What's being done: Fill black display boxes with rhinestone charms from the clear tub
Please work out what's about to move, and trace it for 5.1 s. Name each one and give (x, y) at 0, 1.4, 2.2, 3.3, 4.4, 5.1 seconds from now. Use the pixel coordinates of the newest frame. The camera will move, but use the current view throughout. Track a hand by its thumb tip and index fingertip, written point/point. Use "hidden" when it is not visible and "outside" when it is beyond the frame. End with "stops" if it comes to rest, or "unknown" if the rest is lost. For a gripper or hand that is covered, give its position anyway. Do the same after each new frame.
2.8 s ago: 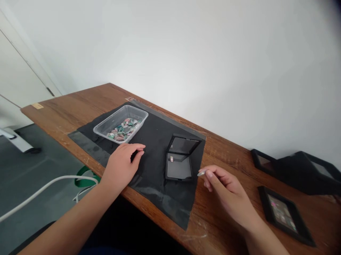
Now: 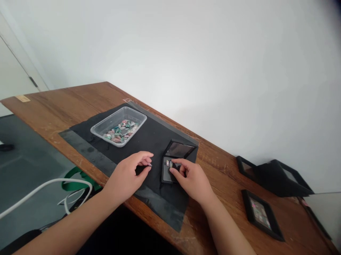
grey-green rhinestone charm: (171, 164) (171, 164) (171, 165) (179, 165) stops
left hand: (147, 165)/(153, 157) (150, 164)/(151, 165) (153, 166)/(153, 167) (152, 165)/(152, 168) (167, 157)/(161, 147) (167, 158)/(167, 152)
right hand: (172, 169)/(171, 164) (172, 169)/(171, 164) (172, 169)/(172, 165) (180, 169)/(180, 165) stops

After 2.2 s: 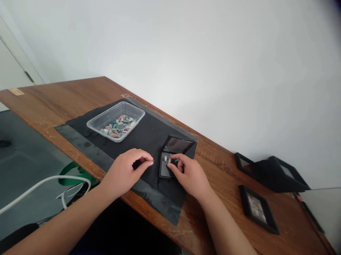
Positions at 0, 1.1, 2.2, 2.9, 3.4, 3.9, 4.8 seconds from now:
grey-green rhinestone charm: (169, 160) (177, 161) stops
pink and silver rhinestone charm: (152, 161) (153, 161) hidden hidden hidden hidden (192, 180)
left hand: (150, 161)/(151, 162) (149, 159)/(150, 163) (164, 152)/(159, 142) (164, 152)/(164, 147) (159, 154)/(159, 150) (160, 155)/(159, 155) (194, 185)/(193, 186)
right hand: (170, 164)/(170, 161) (178, 164)/(178, 161) stops

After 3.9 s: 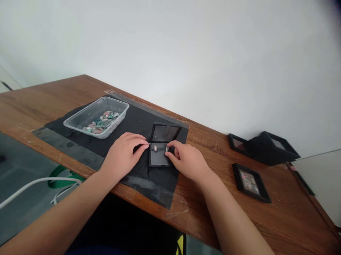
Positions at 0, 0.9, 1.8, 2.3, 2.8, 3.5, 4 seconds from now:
grey-green rhinestone charm: (167, 149) (166, 150) (166, 152) (166, 155) (166, 158) (166, 157) hidden
pink and silver rhinestone charm: hidden (171, 162) (177, 166) (165, 152) (151, 140) (155, 144) (159, 146)
left hand: (148, 145)/(148, 146) (173, 166)/(174, 168) (177, 169)/(178, 174) (169, 157)/(170, 160) (154, 141)/(153, 144) (156, 145)/(156, 143) (159, 148)/(159, 141)
right hand: (168, 154)/(168, 149) (168, 154)/(168, 149) (168, 156)/(168, 152) (169, 159)/(168, 154) (169, 164)/(167, 159) (169, 163)/(169, 162) (164, 153)/(164, 146)

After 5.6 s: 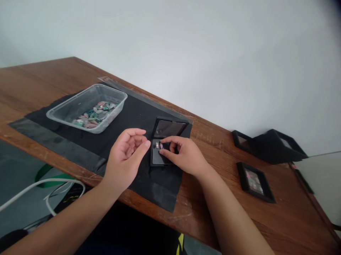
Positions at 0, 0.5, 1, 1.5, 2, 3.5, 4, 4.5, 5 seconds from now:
grey-green rhinestone charm: hidden hidden (170, 154) (170, 151) (168, 148) (167, 146) (168, 146) (169, 148) (166, 146)
left hand: (150, 141)/(145, 134) (151, 144)/(147, 136) (153, 146)/(151, 140) (154, 147)/(153, 144) (156, 149)/(157, 149) (155, 150)/(157, 151) (154, 152)/(158, 151) (154, 152)/(157, 151) (153, 152)/(156, 148)
right hand: (162, 151)/(160, 144) (168, 160)/(166, 148) (173, 163)/(170, 157) (172, 153)/(172, 153) (169, 151)/(172, 152) (169, 148)/(169, 148) stops

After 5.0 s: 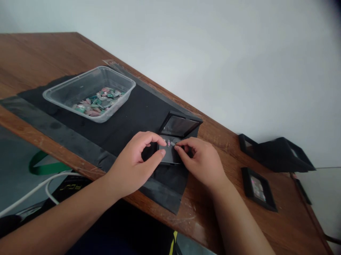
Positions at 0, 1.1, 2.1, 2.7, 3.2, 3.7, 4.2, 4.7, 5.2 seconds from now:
left hand: (161, 150)/(164, 145) (161, 150)/(165, 146) (162, 151)/(163, 149) (163, 152)/(165, 152) (162, 149)/(164, 150) (161, 149)/(163, 148) (146, 151)/(147, 157) (88, 82)/(84, 70) (113, 101)/(106, 91)
right hand: (178, 148)/(176, 148) (182, 149)/(171, 150) (177, 150)/(172, 148) (172, 150)/(171, 144) (171, 148)/(171, 141) (171, 150)/(172, 142) (171, 152)/(173, 144) (177, 144)/(172, 144) (177, 144)/(171, 148)

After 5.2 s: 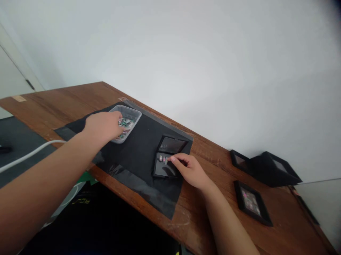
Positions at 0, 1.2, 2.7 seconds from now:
teal green rhinestone charm: hidden (137, 125) (163, 142)
left hand: (125, 127)/(121, 120) (132, 123)/(134, 122) (168, 143)/(163, 140)
right hand: (171, 157)/(167, 162) (172, 155)/(169, 163) (170, 161)/(170, 155)

